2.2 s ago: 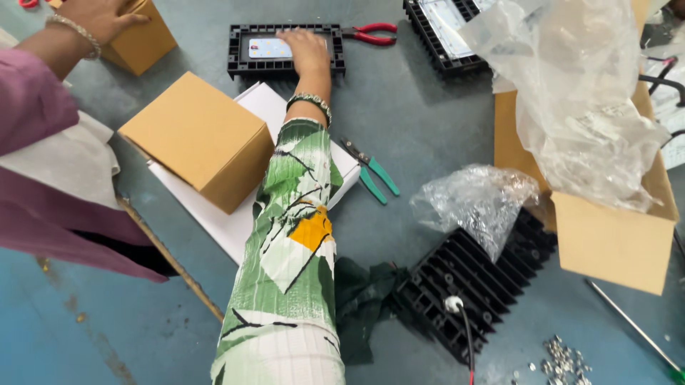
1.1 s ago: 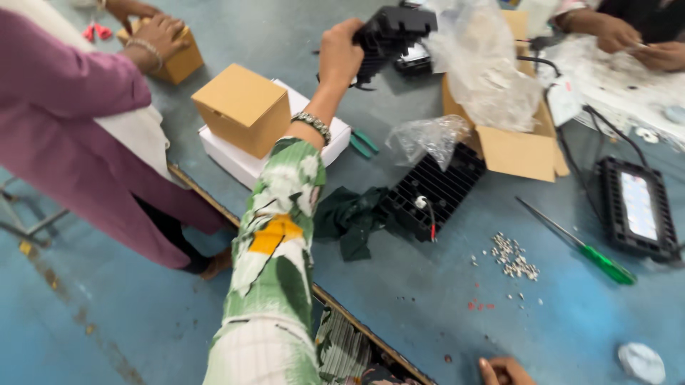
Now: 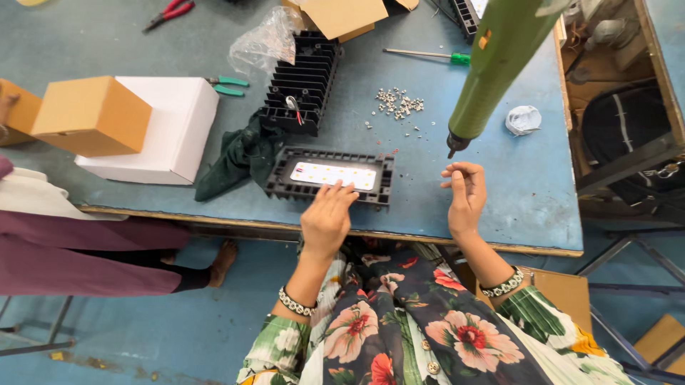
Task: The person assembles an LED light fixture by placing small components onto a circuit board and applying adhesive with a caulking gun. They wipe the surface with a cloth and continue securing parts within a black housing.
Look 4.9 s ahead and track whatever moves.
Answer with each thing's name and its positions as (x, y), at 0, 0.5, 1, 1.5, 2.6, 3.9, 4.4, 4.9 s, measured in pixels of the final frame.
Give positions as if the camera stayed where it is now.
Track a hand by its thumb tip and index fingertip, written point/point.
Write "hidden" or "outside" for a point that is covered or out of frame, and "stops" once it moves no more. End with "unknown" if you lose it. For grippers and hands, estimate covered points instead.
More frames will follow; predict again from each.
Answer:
black LED light housing: (332, 176) (339, 188) (394, 194) (415, 203) (405, 206) stops
dark green cloth: (242, 156) (242, 156) (242, 156) (242, 156) (314, 184) (344, 210) (337, 208) (319, 215)
left hand: (342, 198)/(352, 191) (270, 185)/(264, 172) (326, 192)/(323, 179) (269, 182)/(256, 168) (317, 180)/(313, 174) (392, 228)/(388, 216) (336, 184)/(339, 178) (362, 226)/(369, 207)
right hand: (458, 172)/(456, 166) (420, 185)/(418, 169) (453, 208)/(459, 183) (440, 238)/(471, 194) (428, 241)/(460, 200) stops

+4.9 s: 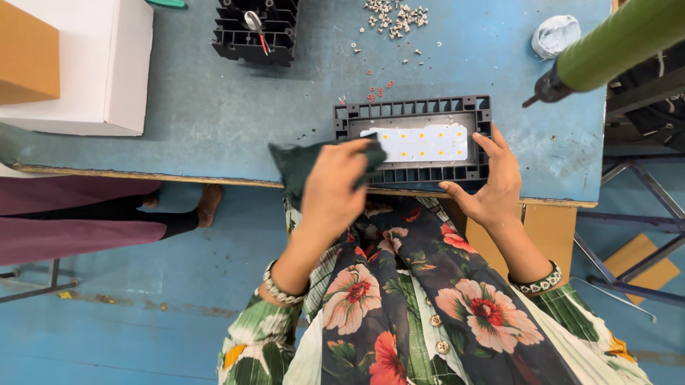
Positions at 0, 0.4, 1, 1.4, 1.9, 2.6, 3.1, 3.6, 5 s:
dark green cloth: (310, 166) (322, 150) (328, 153) (323, 153) (323, 155) (326, 155) (345, 150) (365, 151) (271, 165)
left hand: (362, 176)/(370, 153) (347, 172)/(360, 159) (379, 157)/(391, 148) (377, 154)/(391, 144) (367, 167)/(381, 158) (382, 160)/(399, 150) (411, 163)/(415, 148) (430, 166)/(439, 156) (329, 159)/(348, 152)

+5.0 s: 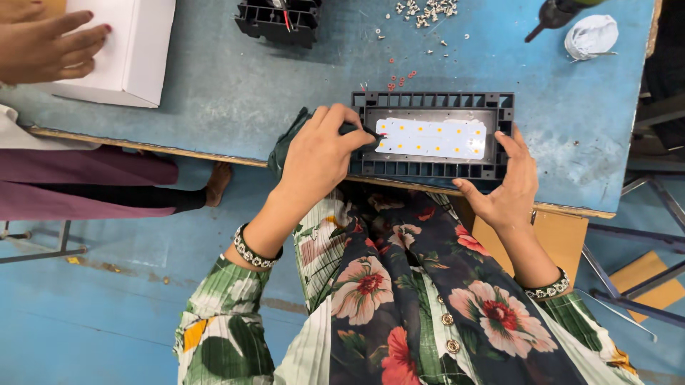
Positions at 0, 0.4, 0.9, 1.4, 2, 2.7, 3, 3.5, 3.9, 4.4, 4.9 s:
dark green cloth: (294, 144) (298, 128) (293, 117) stops
small red washer: (391, 61) (391, 61) (391, 61) (391, 61) (391, 61) (391, 61) (387, 49) (382, 32) (377, 101) (387, 117) (391, 119)
left hand: (348, 146)/(369, 141) (316, 136)/(304, 96) (390, 173)/(386, 139) (394, 169)/(386, 142) (394, 164)/(386, 143) (377, 69)/(376, 59) (386, 54)/(384, 51) (377, 35)/(373, 31) (370, 109)/(374, 97) (383, 121)/(383, 115) (388, 122)/(387, 117)
right hand: (452, 180)/(502, 134) (452, 179)/(499, 134) (461, 179)/(484, 140) (461, 172)/(481, 136) (460, 171)/(481, 135) (480, 149)/(518, 114) (480, 145)/(514, 112) (480, 150)/(518, 116) stops

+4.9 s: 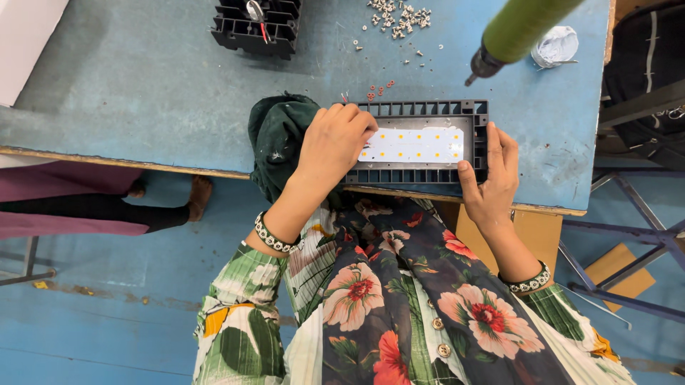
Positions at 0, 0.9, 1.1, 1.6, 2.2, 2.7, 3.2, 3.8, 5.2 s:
small red washer: hidden hidden hidden hidden hidden hidden (368, 85) (379, 158) (365, 159)
left hand: (371, 134)/(370, 130) (367, 132)/(371, 128) (367, 131)/(372, 129) (366, 128)/(370, 127) (366, 94)/(366, 82) (361, 86)/(361, 73) (365, 91)/(365, 79) (378, 163)/(380, 152) (360, 57)/(355, 45)

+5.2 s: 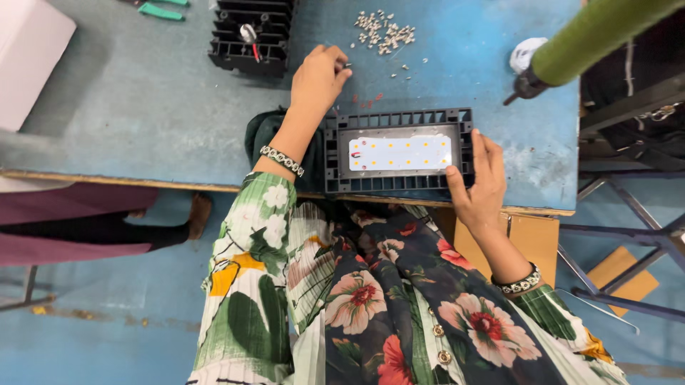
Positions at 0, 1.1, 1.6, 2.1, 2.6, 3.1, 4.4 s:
small silver screw: hidden hidden hidden (381, 54) (348, 142) (335, 131) (360, 146)
left hand: (350, 73)/(345, 62) (367, 75)/(364, 69) (382, 69)/(376, 61) (382, 58)/(379, 53) (343, 137)/(339, 133) (332, 138)/(330, 132) (357, 148)/(355, 144)

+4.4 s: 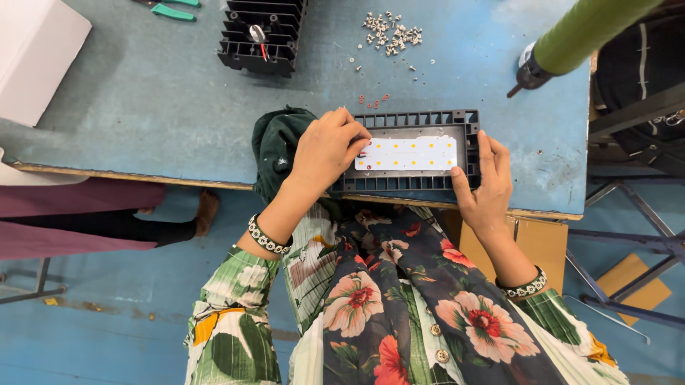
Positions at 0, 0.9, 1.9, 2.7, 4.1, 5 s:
green electric screwdriver: (583, 34) (583, 34) (488, 8) (464, 16) (657, 119) (636, 119)
left hand: (366, 143)/(364, 139) (363, 148)/(367, 138) (361, 168)/(366, 151) (359, 168)/(367, 151) (359, 95)/(357, 86) (405, 65)/(404, 59)
right hand: (455, 167)/(483, 133) outside (484, 48)/(412, 37) (471, 45)/(391, 41) outside/(653, 109) (647, 173)/(582, 134)

